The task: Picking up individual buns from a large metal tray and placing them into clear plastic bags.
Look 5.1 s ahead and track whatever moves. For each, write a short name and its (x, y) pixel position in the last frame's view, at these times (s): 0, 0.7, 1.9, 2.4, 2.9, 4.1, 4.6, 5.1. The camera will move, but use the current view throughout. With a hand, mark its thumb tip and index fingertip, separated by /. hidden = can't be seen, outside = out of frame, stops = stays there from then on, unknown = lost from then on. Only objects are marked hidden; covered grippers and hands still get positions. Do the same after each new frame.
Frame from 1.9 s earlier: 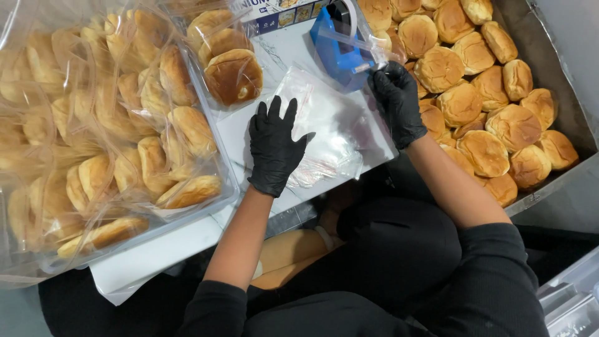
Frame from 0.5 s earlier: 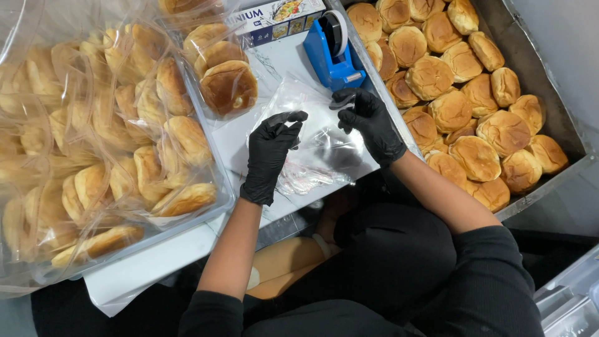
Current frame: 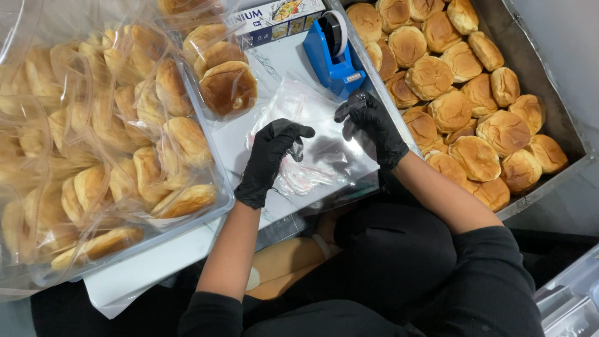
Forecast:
clear plastic bag: (335, 154) (337, 153) (338, 154) (322, 147) (319, 147) (328, 144) stops
golden round bun: (505, 86) (505, 86) (505, 86) (505, 86) (505, 86) (502, 87) (501, 80) (477, 73)
left hand: (302, 127)/(301, 124) (294, 129)/(297, 125) (284, 140)/(290, 131) (299, 128)/(299, 129) (292, 124)/(289, 126) (296, 131)/(296, 135) (288, 131)/(289, 129) (281, 131)/(288, 131)
right hand: (349, 112)/(350, 108) (339, 111)/(341, 109) (358, 110)/(339, 112) (348, 103)/(345, 108) (340, 102)/(337, 116) (485, 98)/(517, 84) (493, 78)/(506, 84) (515, 67)/(513, 66)

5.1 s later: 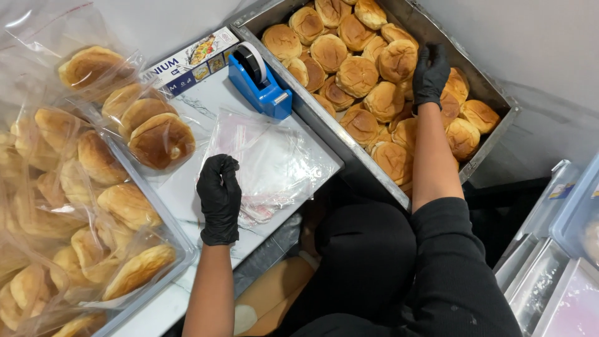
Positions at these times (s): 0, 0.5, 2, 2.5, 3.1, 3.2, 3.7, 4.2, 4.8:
golden round bun: (398, 60) (409, 47) (219, 135) (244, 144) (243, 160) (248, 157) (245, 146) (248, 151) (260, 170)
left hand: (225, 166)/(232, 164) (227, 162)/(234, 165) (240, 159)/(242, 158) (233, 157)/(236, 158) (228, 156)/(231, 153) (231, 155)/(235, 155) (222, 155)/(231, 163) (231, 155)/(231, 157) (229, 152)/(222, 145)
right hand: (427, 47)/(426, 46) (409, 53)/(420, 45) (212, 122)/(198, 108) (247, 130)/(226, 111) (250, 155)/(223, 143) (254, 167)/(225, 144) (249, 140)/(226, 116) (247, 139)/(228, 127) (248, 155)/(236, 153)

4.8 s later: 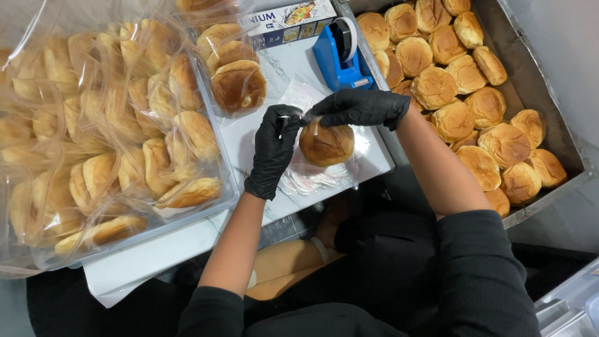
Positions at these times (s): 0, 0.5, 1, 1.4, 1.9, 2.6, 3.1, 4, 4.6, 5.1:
clear plastic bag: (328, 148) (314, 93) (312, 95) (326, 105) (325, 96) (320, 110) (312, 112) (301, 118) (300, 113) (312, 97)
golden round bun: (327, 141) (319, 90) (305, 97) (318, 107) (313, 93) (304, 103) (292, 109) (284, 112) (281, 110) (301, 110)
left hand: (296, 117)/(291, 108) (300, 123)/(291, 93) (293, 119)/(285, 98) (309, 122)/(293, 96) (314, 126)/(293, 95) (311, 119)/(286, 93) (302, 114)/(281, 94) (273, 105)/(276, 95) (267, 104)/(270, 95) (279, 109)/(282, 96)
right hand: (316, 124)/(304, 120) (336, 67)/(336, 59) (349, 61)/(330, 59) (338, 102)/(327, 80) (329, 99)/(344, 87) (324, 100)/(320, 79) (311, 95)/(306, 82) (381, 68)/(338, 71) (353, 111)/(366, 75) (301, 117)/(308, 92)

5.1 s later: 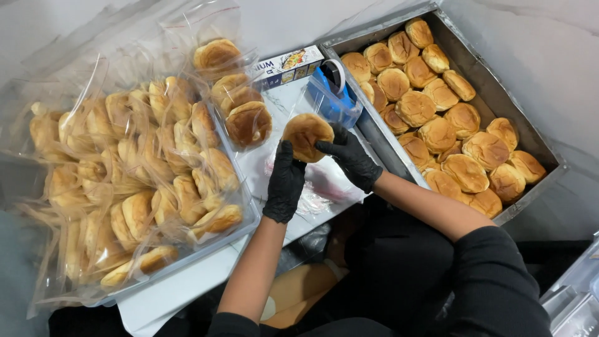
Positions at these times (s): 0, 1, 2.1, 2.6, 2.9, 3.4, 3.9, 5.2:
clear plastic bag: (316, 126) (330, 139) (325, 134) (313, 125) (314, 125) (328, 138) stops
golden round bun: (308, 138) (327, 150) (323, 144) (311, 136) (313, 138) (327, 148) stops
left hand: (288, 139)/(289, 128) (293, 144)/(286, 140) (309, 146)/(299, 129) (300, 141)/(289, 128) (299, 141)/(289, 129) (301, 141)/(297, 129) (297, 142)/(290, 125) (326, 158)/(311, 134)
right hand: (310, 143)/(312, 122) (329, 151)/(332, 128) (351, 129)/(350, 125) (342, 142)/(344, 135) (344, 141)/(345, 129) (330, 158)/(332, 138) (328, 151)/(330, 133) (332, 153)/(331, 128)

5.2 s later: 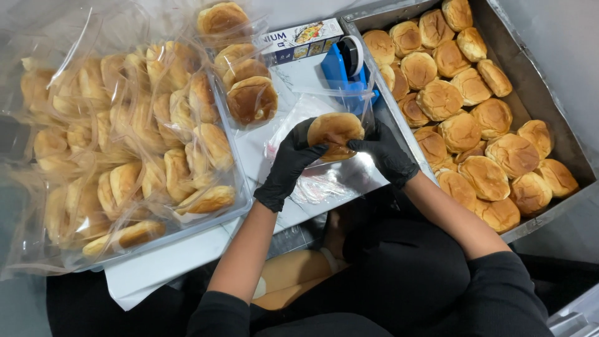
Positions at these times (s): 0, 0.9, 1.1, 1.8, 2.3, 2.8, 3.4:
clear plastic bag: (337, 126) (324, 114) (323, 113) (338, 129) (339, 131) outside outside
golden round bun: (335, 136) (324, 129) (322, 128) (335, 140) (337, 142) outside outside
left hand: (330, 146)/(317, 118) (319, 132)/(307, 115) (317, 131)/(305, 117) (332, 144)/(321, 122) (309, 126)/(310, 116) (314, 139)/(310, 121) (309, 143)/(295, 118)
right hand: (335, 142)/(338, 115) (355, 124)/(359, 120) (356, 123)/(359, 117) (338, 155)/(339, 123) (334, 150)/(342, 133) (358, 3)/outside outside

